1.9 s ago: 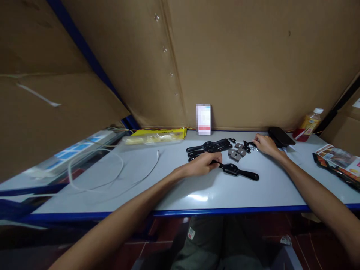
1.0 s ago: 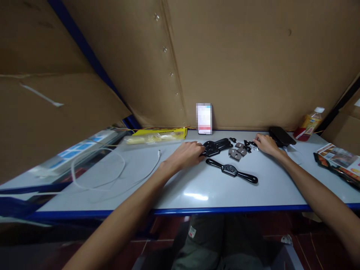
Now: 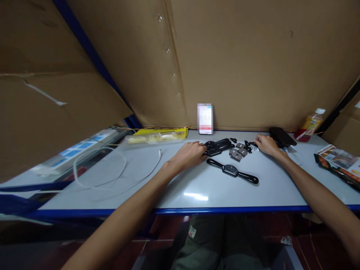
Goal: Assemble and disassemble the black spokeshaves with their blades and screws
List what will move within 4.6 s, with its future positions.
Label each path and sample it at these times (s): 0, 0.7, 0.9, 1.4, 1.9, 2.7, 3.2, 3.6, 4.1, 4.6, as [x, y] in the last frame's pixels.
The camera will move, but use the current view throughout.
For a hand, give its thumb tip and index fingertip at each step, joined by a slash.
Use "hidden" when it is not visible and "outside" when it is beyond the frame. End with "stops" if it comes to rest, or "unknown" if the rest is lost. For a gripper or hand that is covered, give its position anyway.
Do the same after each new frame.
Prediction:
slotted steel blade: [237, 156] [237, 156] [237, 156] [237, 156] [237, 156] [237, 156] [237, 156] [239, 157] [234, 161] [233, 167]
left hand: [204, 155]/[202, 156] [204, 155]/[202, 156] [204, 155]/[201, 155] [204, 155]/[202, 155] [203, 155]/[201, 155] [218, 169]/[221, 167] stops
right hand: [255, 141]/[256, 142] [255, 141]/[256, 142] [254, 141]/[256, 142] [255, 141]/[256, 142] [255, 141]/[256, 141] [237, 153]/[240, 152] [239, 158]/[237, 155] [240, 161]/[237, 153] [233, 160]/[235, 159] [231, 163]/[232, 166]

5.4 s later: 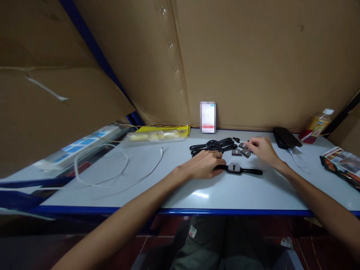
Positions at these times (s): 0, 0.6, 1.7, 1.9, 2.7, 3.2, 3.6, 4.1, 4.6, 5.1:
black spokeshave cap iron: [257, 144] [257, 144] [257, 144] [257, 144] [257, 144] [257, 143] [245, 153] [234, 168] stops
right hand: [246, 143]/[253, 151] [266, 140]/[265, 139] [263, 141]/[262, 144] [261, 146]/[257, 145] [263, 141]/[262, 138] [257, 145]/[256, 141] [243, 150]/[241, 151] [234, 163]/[230, 165] [256, 138]/[252, 139] [269, 146]/[262, 144]

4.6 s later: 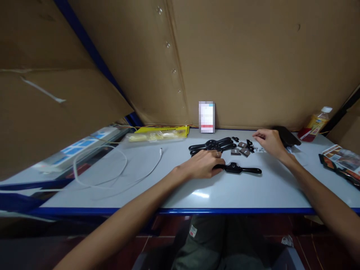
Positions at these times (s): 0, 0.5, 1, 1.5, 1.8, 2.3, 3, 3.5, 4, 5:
small silver thumb screw: hidden hidden [264, 146] [251, 145] [237, 155] [231, 162] stops
right hand: [255, 137]/[251, 138] [268, 145]/[261, 143] [267, 149]/[263, 150] [252, 147]/[250, 146] [237, 157]/[237, 157] [234, 160]/[230, 165] [232, 160]/[228, 165] [233, 161]/[229, 164] [235, 159]/[229, 163] [232, 161]/[230, 164]

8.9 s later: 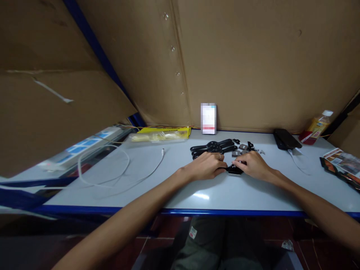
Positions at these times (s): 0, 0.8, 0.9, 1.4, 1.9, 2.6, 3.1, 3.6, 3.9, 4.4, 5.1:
left hand: [223, 168]/[226, 170] [223, 168]/[226, 170] [223, 168]/[225, 170] [223, 168]/[225, 170] [223, 168]/[225, 170] [223, 168]/[226, 169] [222, 169]/[226, 167] [226, 172]/[230, 165] [228, 175]/[230, 165] [228, 175]/[229, 166] [233, 174]/[224, 170]
right hand: [234, 162]/[240, 170] [234, 162]/[242, 170] [234, 163]/[243, 172] [231, 163]/[236, 172] [233, 162]/[239, 171] [239, 165]/[238, 170] [246, 170]/[243, 168] [248, 169]/[248, 171] [247, 170]/[247, 171] [247, 170]/[246, 173] [233, 164]/[237, 170]

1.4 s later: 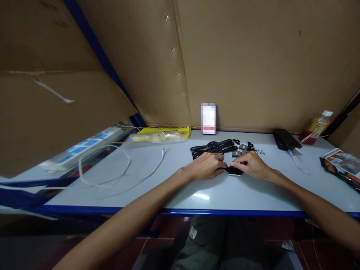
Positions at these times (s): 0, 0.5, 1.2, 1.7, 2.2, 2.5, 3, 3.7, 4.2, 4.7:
left hand: [223, 168]/[225, 170] [223, 169]/[225, 170] [223, 168]/[226, 169] [222, 169]/[226, 167] [226, 172]/[230, 165] [228, 175]/[230, 165] [228, 175]/[229, 166] [233, 174]/[224, 170] [231, 176]/[222, 172] [229, 170]/[219, 172]
right hand: [231, 163]/[236, 172] [233, 162]/[239, 171] [239, 165]/[238, 170] [246, 170]/[243, 168] [248, 170]/[248, 171] [247, 170]/[247, 171] [247, 170]/[246, 173] [233, 164]/[237, 170] [235, 158]/[239, 167] [237, 156]/[241, 164]

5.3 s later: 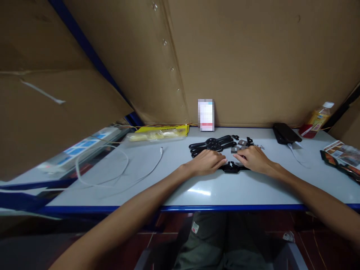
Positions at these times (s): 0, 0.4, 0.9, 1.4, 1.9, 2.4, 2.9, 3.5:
black spokeshave body: [231, 168] [231, 168] [232, 172] [230, 174] [231, 173] [232, 172] [229, 164] [265, 131]
black spokeshave cap iron: [231, 167] [231, 166] [231, 171] [230, 172] [230, 172] [231, 170] [228, 163] [266, 131]
small silver thumb screw: [231, 164] [231, 164] [233, 168] [231, 169] [232, 168] [233, 168] [251, 148] [266, 130]
left hand: [226, 160]/[218, 167] [226, 161]/[219, 166] [224, 159]/[219, 162] [223, 158]/[219, 161] [224, 159]/[219, 162] [225, 161]/[219, 166] [224, 156]/[217, 163] [213, 142]/[215, 143]
right hand: [236, 155]/[239, 162] [238, 164]/[226, 163] [233, 171]/[231, 169] [231, 172]/[233, 171] [231, 171]/[234, 171] [228, 172]/[233, 170] [228, 168]/[229, 166] [263, 136]/[267, 133]

